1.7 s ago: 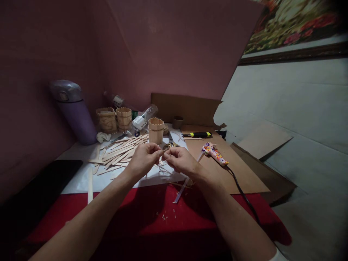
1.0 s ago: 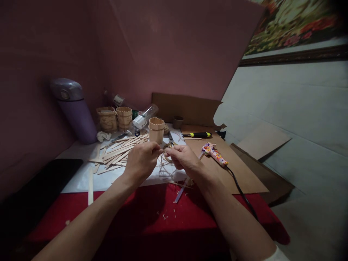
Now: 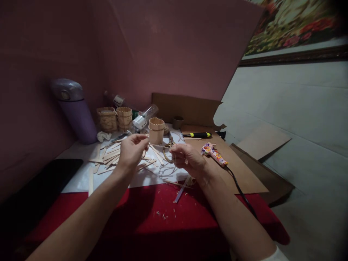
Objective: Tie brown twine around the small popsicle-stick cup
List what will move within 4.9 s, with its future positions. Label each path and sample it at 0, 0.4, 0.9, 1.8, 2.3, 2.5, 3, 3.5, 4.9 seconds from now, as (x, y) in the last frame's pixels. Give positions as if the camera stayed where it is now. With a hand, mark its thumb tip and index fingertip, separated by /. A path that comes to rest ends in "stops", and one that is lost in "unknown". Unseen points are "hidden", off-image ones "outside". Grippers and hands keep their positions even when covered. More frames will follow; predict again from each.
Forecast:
brown twine: (162, 152) (166, 159) (164, 160) (163, 161) (157, 156) (160, 155) stops
left hand: (151, 139)/(150, 139) (171, 151)/(169, 157) (168, 146)/(161, 156) (165, 152)/(163, 157) (158, 145)/(156, 150) (160, 141)/(153, 147) (168, 148)/(163, 154) (160, 151)/(160, 155) (165, 143)/(161, 155)
right hand: (170, 151)/(181, 153) (167, 155)/(172, 158) (164, 157)/(168, 160) (165, 154)/(168, 159) (156, 165)/(156, 171) (162, 158)/(166, 170) (161, 150)/(161, 159) (162, 152)/(165, 158) (161, 149)/(164, 158)

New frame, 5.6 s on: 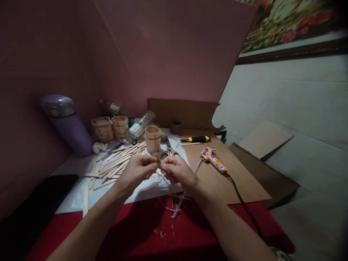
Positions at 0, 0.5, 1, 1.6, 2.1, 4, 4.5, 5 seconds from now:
brown twine: (160, 173) (162, 175) (163, 175) (162, 166) (165, 166) (165, 170) (163, 170) (163, 172)
left hand: (162, 164)/(160, 167) (160, 165)/(157, 168) (160, 165)/(157, 168) (157, 156)/(150, 160) (164, 162)/(157, 168) unknown
right hand: (160, 165)/(163, 168) (165, 161)/(163, 167) (164, 159)/(169, 167) (168, 159)/(169, 168) (171, 154)/(167, 149) (168, 153)/(172, 159) stops

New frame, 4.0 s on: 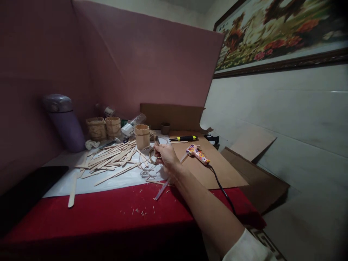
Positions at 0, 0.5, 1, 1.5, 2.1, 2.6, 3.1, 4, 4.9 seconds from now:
brown twine: (149, 159) (148, 158) (147, 161) (145, 161) (148, 157) (148, 158) (139, 159) (146, 157) (150, 160)
right hand: (152, 144)/(156, 149) (151, 142)/(155, 150) (151, 142)/(154, 150) (147, 144)/(150, 152) (150, 148)/(151, 155) (151, 151)/(150, 154) (142, 161)/(139, 165) (146, 149)/(146, 151) (147, 144)/(149, 149)

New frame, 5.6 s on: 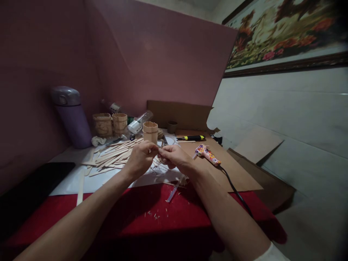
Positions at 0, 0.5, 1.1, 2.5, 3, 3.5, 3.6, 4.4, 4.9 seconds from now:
brown twine: (159, 159) (166, 157) (158, 151) (152, 157) (159, 149) (158, 157) (159, 157) (163, 160) (160, 160)
left hand: (157, 150)/(158, 154) (164, 158)/(166, 161) (146, 143)/(150, 142) (152, 147)/(152, 152) (155, 146)/(149, 147) (161, 150)/(157, 155) (161, 151)/(158, 155) (162, 156)/(164, 160) (160, 150)/(162, 152)
right hand: (156, 150)/(160, 158) (162, 145)/(166, 152) (165, 147)/(171, 150) (152, 156)/(150, 159) (172, 141)/(171, 147) (157, 150)/(159, 159) (157, 151)/(161, 159) (163, 151)/(167, 153) (157, 149)/(164, 154)

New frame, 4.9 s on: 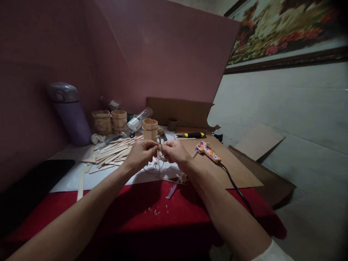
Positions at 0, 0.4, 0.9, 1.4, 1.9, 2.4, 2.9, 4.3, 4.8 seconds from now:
left hand: (160, 147)/(162, 149) (161, 150)/(161, 153) (156, 146)/(153, 151) (154, 143)/(149, 144) (166, 148)/(163, 152) (164, 145)/(159, 149) (161, 145)/(156, 151) (162, 149)/(158, 158) (160, 147)/(157, 155)
right hand: (157, 146)/(163, 150) (162, 149)/(162, 153) (158, 147)/(160, 153) (157, 149)/(160, 157) (161, 136)/(164, 143) (159, 146)/(162, 151) (160, 148)/(161, 150) (162, 146)/(171, 148) (160, 155)/(164, 156)

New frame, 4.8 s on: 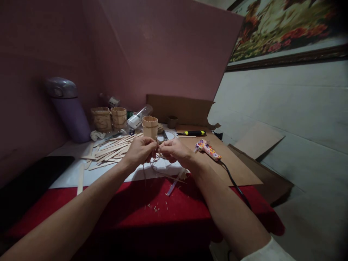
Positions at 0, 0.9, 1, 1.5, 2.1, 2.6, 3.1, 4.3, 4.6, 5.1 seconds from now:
brown twine: (156, 157) (157, 154) (155, 153) (159, 144) (158, 154) (157, 152) (164, 152) (156, 156) stops
left hand: (160, 144)/(157, 152) (157, 147)/(155, 151) (156, 146)/(153, 150) (154, 138)/(148, 141) (160, 145)/(158, 149) (155, 144)/(153, 148) (164, 150)/(160, 158) (160, 143)/(154, 151) (161, 146)/(158, 150) (157, 147)/(154, 154)
right hand: (160, 152)/(164, 153) (160, 147)/(162, 152) (156, 150)/(160, 154) (167, 141)/(167, 149) (159, 147)/(162, 154) (161, 148)/(164, 152) (163, 143)/(168, 145) (159, 151)/(161, 153) (159, 149)/(161, 153) (160, 146)/(162, 151)

